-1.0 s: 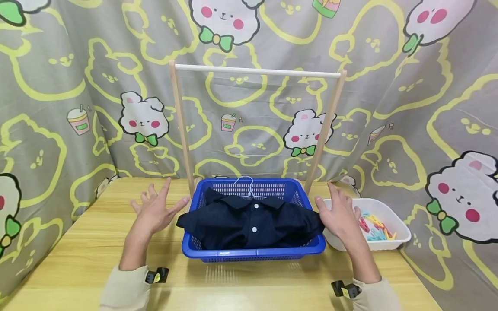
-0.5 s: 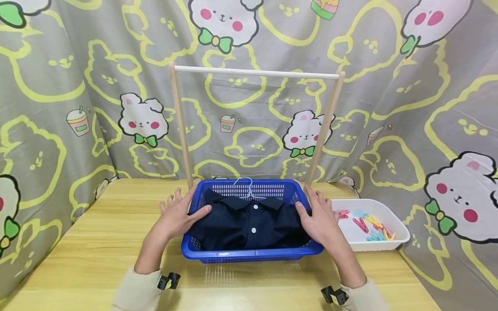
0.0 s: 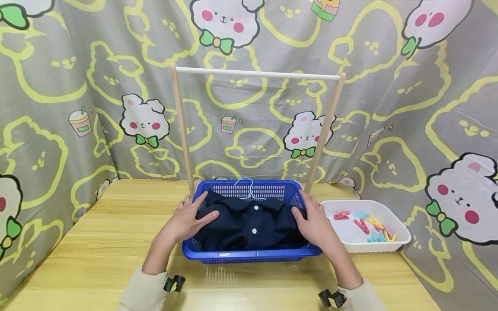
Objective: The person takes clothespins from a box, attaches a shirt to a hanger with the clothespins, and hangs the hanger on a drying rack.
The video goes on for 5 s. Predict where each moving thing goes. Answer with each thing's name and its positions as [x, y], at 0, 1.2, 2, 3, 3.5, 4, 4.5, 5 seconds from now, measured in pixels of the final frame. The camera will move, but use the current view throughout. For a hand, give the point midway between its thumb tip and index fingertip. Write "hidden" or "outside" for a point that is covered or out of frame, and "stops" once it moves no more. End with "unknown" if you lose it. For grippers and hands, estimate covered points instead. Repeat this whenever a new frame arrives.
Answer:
navy collared shirt: [251, 225] [252, 224] [252, 223] [253, 215] [255, 211] [257, 210] [259, 209] [261, 210]
light blue wire hanger: [251, 194] [251, 192] [251, 183] [253, 168] [255, 161] [258, 160] [262, 159] [266, 160]
left hand: [211, 204] [209, 212] [206, 205] [202, 191] [201, 185] [204, 184] [203, 186] [208, 188]
right hand: [298, 200] [298, 212] [302, 205] [306, 195] [309, 189] [311, 189] [316, 187] [319, 189]

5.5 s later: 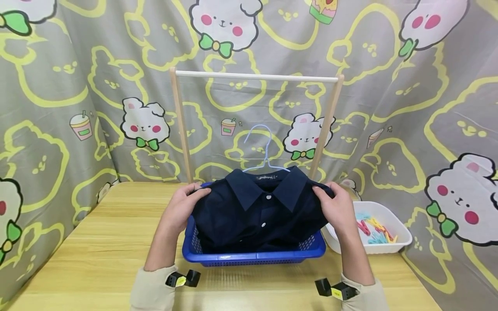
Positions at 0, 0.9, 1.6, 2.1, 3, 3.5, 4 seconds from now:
light blue wire hanger: [266, 162] [268, 161] [268, 163] [263, 160] [256, 158] stops
left hand: [206, 194] [203, 190] [199, 192] [195, 191] [189, 189] stops
right hand: [319, 191] [317, 190] [314, 190] [314, 188] [329, 174] [341, 179] [352, 202]

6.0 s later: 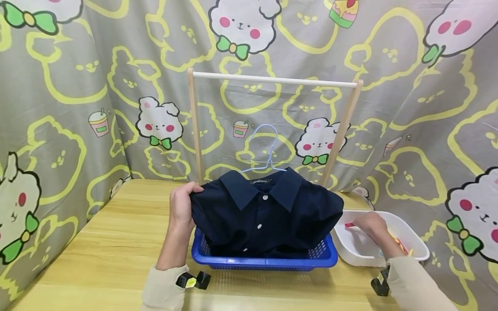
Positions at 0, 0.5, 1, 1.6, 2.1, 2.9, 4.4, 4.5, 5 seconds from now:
red clothespin: hidden [350, 218] [349, 202] [341, 180] [330, 169] [304, 161] [254, 166] [251, 166] [243, 167]

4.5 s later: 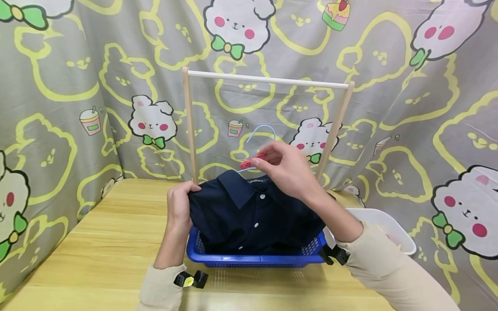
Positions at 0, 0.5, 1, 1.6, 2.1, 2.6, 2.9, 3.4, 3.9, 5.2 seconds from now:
red clothespin: [247, 164] [239, 166] [231, 170] [222, 174] [221, 176] stops
right hand: [254, 160] [244, 163] [234, 169] [224, 174] [221, 176] [223, 175] [226, 174] [225, 175] [225, 175] [212, 173]

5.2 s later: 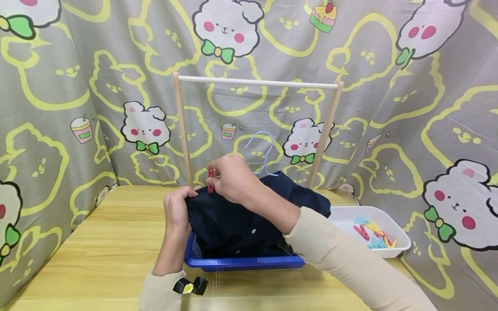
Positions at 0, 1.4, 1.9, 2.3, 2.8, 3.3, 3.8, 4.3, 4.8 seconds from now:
light blue wire hanger: [265, 168] [263, 166] [260, 166] [258, 166] stops
right hand: [205, 177] [223, 167] [243, 162] [260, 162] [276, 158] [299, 162] [325, 173] [344, 186] [354, 205]

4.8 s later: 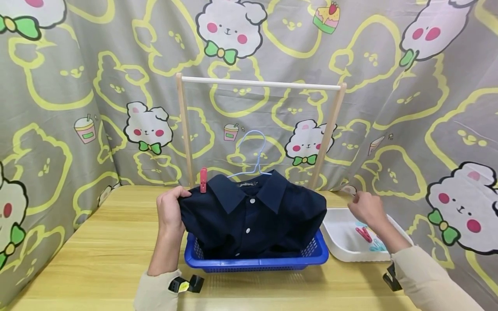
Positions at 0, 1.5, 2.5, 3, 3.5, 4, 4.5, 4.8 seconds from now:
teal clothespin: [377, 248] [377, 248] hidden hidden hidden [366, 221] [355, 211] [348, 206]

